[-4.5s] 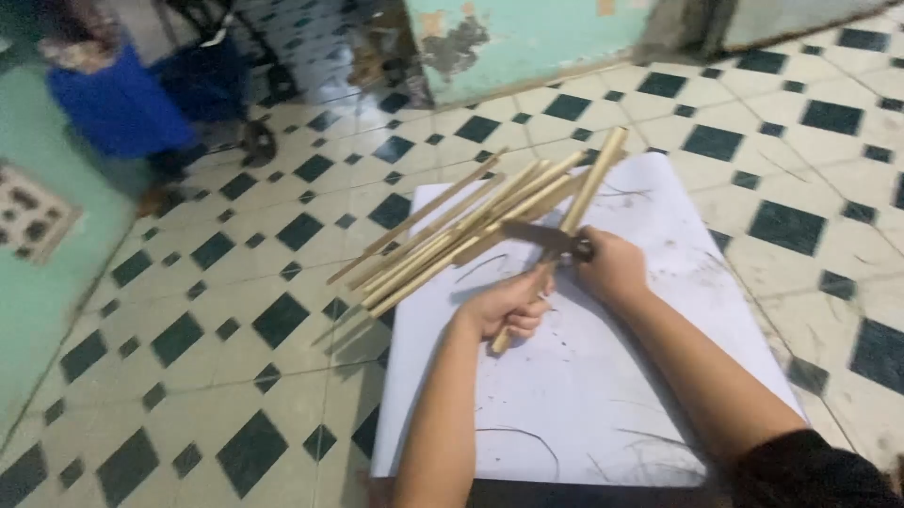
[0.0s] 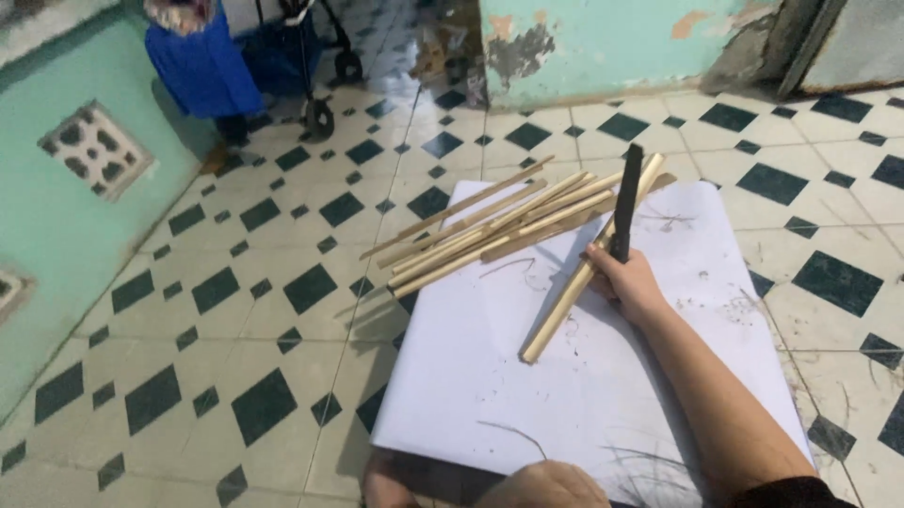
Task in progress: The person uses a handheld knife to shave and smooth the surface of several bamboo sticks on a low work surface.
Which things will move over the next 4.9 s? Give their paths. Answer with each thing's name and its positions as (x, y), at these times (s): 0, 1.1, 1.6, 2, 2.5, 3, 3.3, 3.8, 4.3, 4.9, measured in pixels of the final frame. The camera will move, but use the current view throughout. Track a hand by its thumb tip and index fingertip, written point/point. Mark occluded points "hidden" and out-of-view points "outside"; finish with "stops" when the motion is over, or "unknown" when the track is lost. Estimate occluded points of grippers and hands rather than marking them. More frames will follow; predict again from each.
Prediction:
knife with dark handle: (626, 207) (610, 219) (632, 227) (583, 248) (573, 243) (567, 247) (559, 258) (564, 255) (553, 270) (624, 244)
thick bamboo stick: (595, 255) (580, 265) (600, 259) (562, 265) (552, 254) (546, 235) (549, 245) (544, 261) (552, 245) (545, 260)
right hand: (586, 244)/(592, 266) (574, 256)/(579, 274) (584, 249)/(590, 279) (574, 278)/(588, 285) (587, 274)/(602, 278) (589, 274)/(598, 271) (581, 286)/(590, 283) (590, 295)/(595, 273) (587, 296)/(597, 281) (647, 284)/(653, 272)

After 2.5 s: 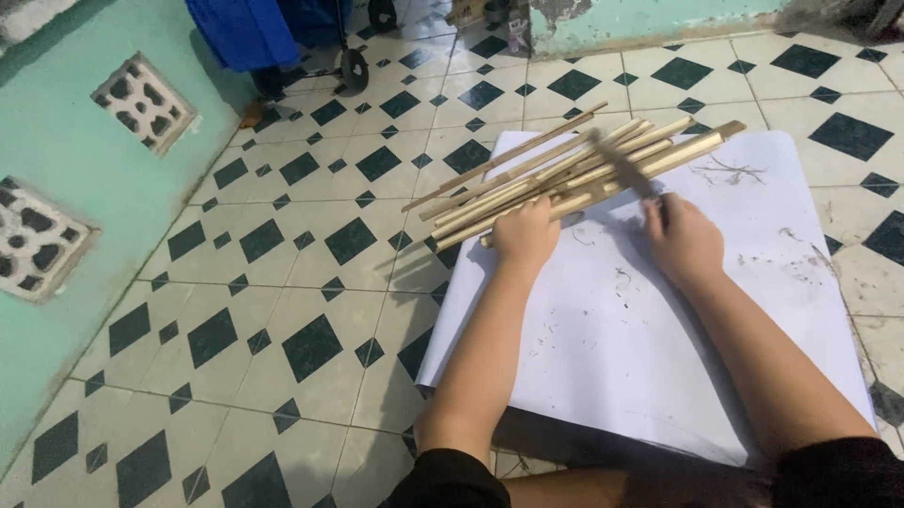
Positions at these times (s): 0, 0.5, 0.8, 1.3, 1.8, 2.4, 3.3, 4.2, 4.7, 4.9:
knife with dark handle: (630, 175) (622, 179) (613, 191) (619, 189) (605, 204) (690, 173) (741, 199) (628, 211) (606, 213) (606, 218)
thick bamboo stick: (605, 188) (599, 166) (602, 178) (596, 195) (605, 178) (597, 195) (588, 205) (599, 211) (610, 199) (614, 201)
left hand: (551, 215)/(541, 217) (543, 213)/(538, 220) (548, 219)/(542, 227) (549, 227)/(545, 232) (548, 221)/(536, 224) (539, 232)/(534, 222) (532, 237)/(528, 227) (538, 231)/(536, 210) (544, 224)/(538, 226) (548, 235)/(542, 239)
right hand: (643, 208)/(660, 213) (646, 208)/(656, 206) (636, 222)/(646, 219) (646, 231)/(653, 207) (642, 232)/(655, 216) (713, 218)/(722, 204) (747, 207)/(742, 205) (662, 239)/(676, 226) (636, 245)/(650, 239) (638, 241)/(654, 237)

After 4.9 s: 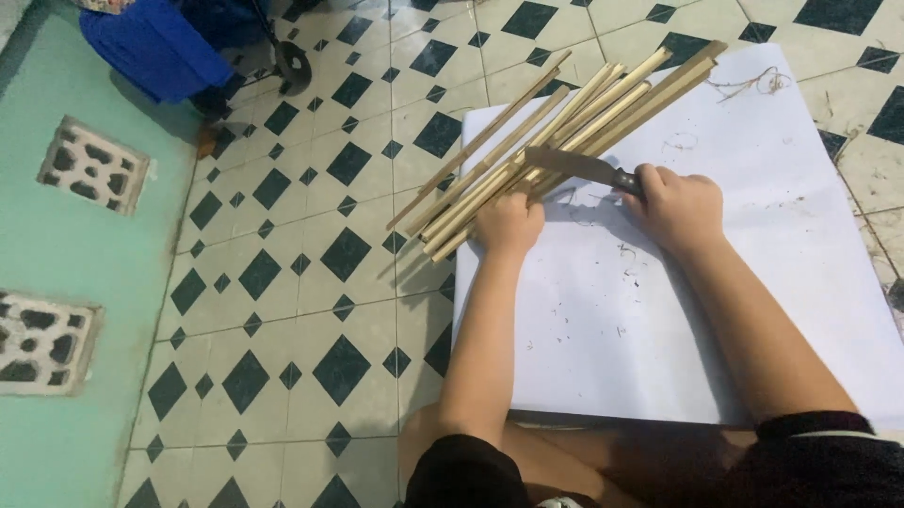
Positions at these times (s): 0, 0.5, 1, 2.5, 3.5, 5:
knife with dark handle: (588, 169) (610, 155) (672, 94) (620, 129) (608, 133) (638, 102)
thick bamboo stick: (593, 147) (602, 136) (598, 131) (577, 134) (579, 145) (565, 138)
left hand: (530, 203)/(524, 209) (530, 203)/(530, 202) (527, 198)/(525, 199) (531, 191)/(523, 189) (528, 187)/(514, 193) (546, 187)/(524, 186)
right hand: (629, 188)/(646, 177) (660, 172)/(667, 161) (679, 146)/(702, 131) (647, 158)/(661, 134) (639, 165)/(653, 149) (656, 147)/(673, 144)

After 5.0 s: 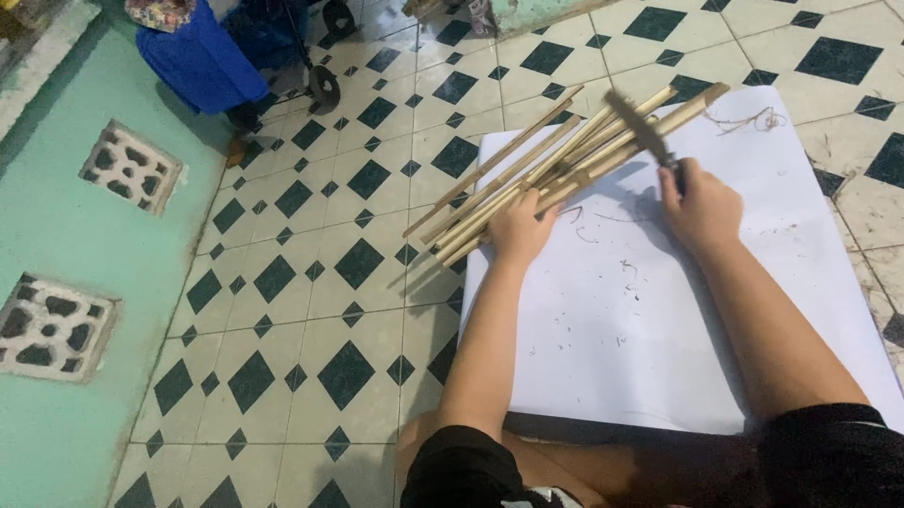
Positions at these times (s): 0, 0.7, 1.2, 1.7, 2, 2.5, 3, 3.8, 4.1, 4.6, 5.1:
knife with dark handle: (647, 135) (650, 138) (618, 177) (667, 129) (664, 133) (616, 180) (659, 139) (642, 154) (632, 165) (671, 136) (638, 150)
thick bamboo stick: (579, 164) (578, 163) (580, 165) (589, 160) stops
right hand: (662, 176)/(677, 174) (661, 186)/(681, 182) (665, 205)/(674, 175) (674, 192)/(691, 179) (678, 191)/(691, 173) (662, 206)/(665, 184) (676, 189)/(684, 180) (672, 188)/(681, 172) (667, 193)/(676, 176) (680, 183)/(693, 171) (662, 180)/(673, 168)

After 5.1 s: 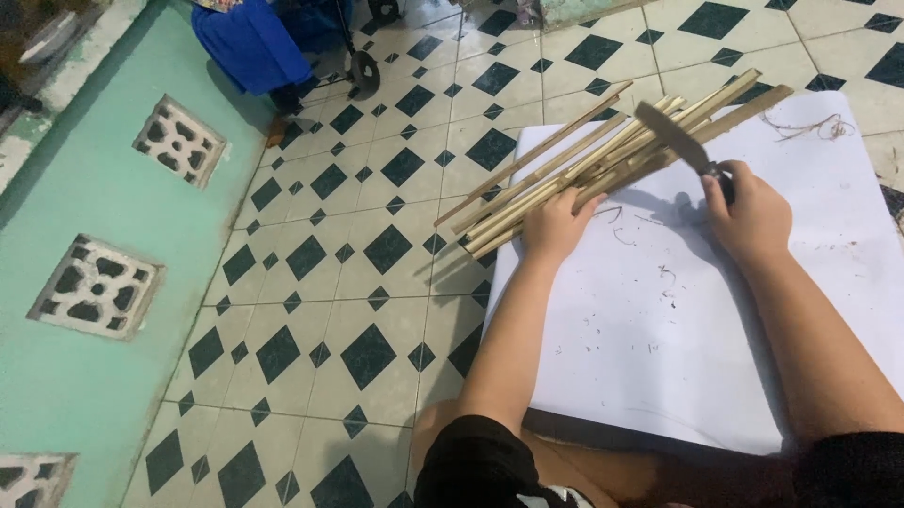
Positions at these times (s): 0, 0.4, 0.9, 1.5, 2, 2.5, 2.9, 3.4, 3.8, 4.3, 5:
knife with dark handle: (688, 148) (722, 130) (681, 150) (682, 144) (707, 127) (663, 153) (669, 155) (666, 159) (654, 165) (694, 139) (663, 159)
right hand: (712, 182)/(725, 170) (730, 167)/(738, 166) (713, 176)/(720, 170) (711, 178)/(718, 167) (718, 170)/(729, 163) (701, 179)/(712, 171) (699, 181)/(709, 172) (695, 185)/(714, 181) (691, 187)/(709, 184) (708, 177)/(723, 179) (697, 184)/(711, 181)

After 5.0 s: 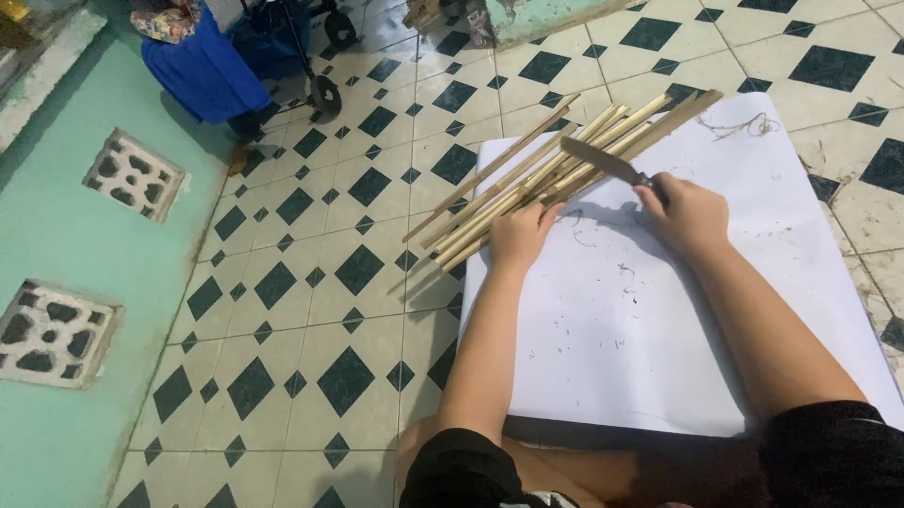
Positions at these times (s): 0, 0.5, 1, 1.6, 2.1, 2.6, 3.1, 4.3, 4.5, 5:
knife with dark handle: (613, 167) (645, 142) (624, 155) (618, 157) (649, 136) (625, 162) (623, 146) (624, 150) (640, 133) (626, 147)
right hand: (645, 187)/(658, 184) (659, 174)/(673, 181) (650, 177)/(664, 182) (652, 177)/(670, 181) (662, 170)/(678, 177) (671, 191)/(678, 170) (652, 178)/(666, 167) (655, 177)/(663, 167) (663, 169)/(672, 164) (658, 175)/(667, 168)

